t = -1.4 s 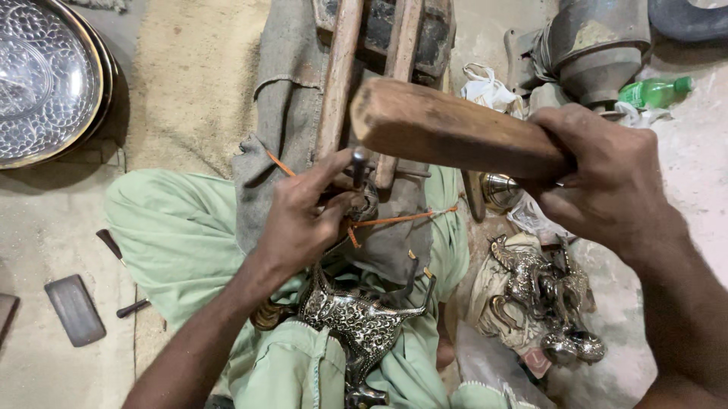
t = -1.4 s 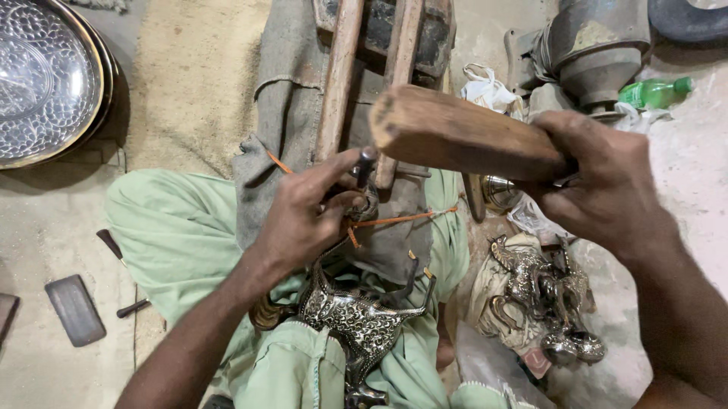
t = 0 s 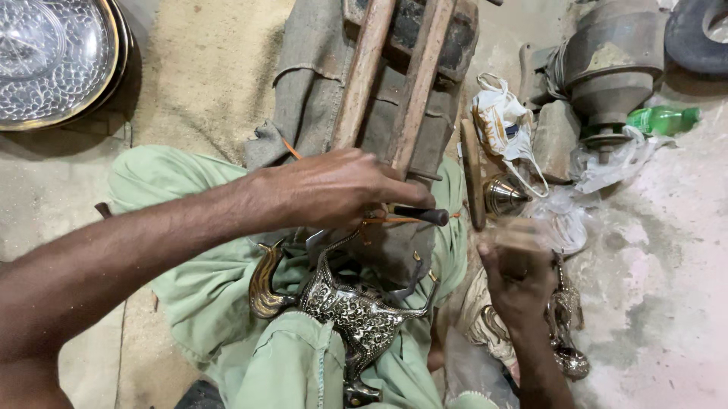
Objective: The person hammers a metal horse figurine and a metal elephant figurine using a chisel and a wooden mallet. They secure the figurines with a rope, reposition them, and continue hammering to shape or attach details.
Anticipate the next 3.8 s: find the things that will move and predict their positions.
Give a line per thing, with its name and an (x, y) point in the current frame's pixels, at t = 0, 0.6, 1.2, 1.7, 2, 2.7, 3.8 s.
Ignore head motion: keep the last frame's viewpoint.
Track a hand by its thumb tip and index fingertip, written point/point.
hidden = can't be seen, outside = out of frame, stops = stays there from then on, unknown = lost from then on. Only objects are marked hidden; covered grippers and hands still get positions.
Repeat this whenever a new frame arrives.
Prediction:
wooden mallet: (514, 248) (493, 227) (507, 199) (490, 124) (439, 59) (533, 141) (517, 228)
dark-handled chisel: (416, 214) (415, 187) (420, 192) (372, 160) (347, 167) (394, 166) (406, 215)
left hand: (381, 206)/(426, 210) (383, 195)/(436, 186) (376, 190)/(432, 176) (354, 183)/(377, 140) (359, 196)/(345, 156) (360, 180)/(401, 146) (358, 207)/(434, 208)
right hand: (488, 251)/(515, 241) (480, 252)/(514, 237) (526, 208)/(553, 194) (554, 145)/(556, 112) (551, 116)/(529, 52) (547, 196)/(575, 151) (534, 224)/(564, 217)

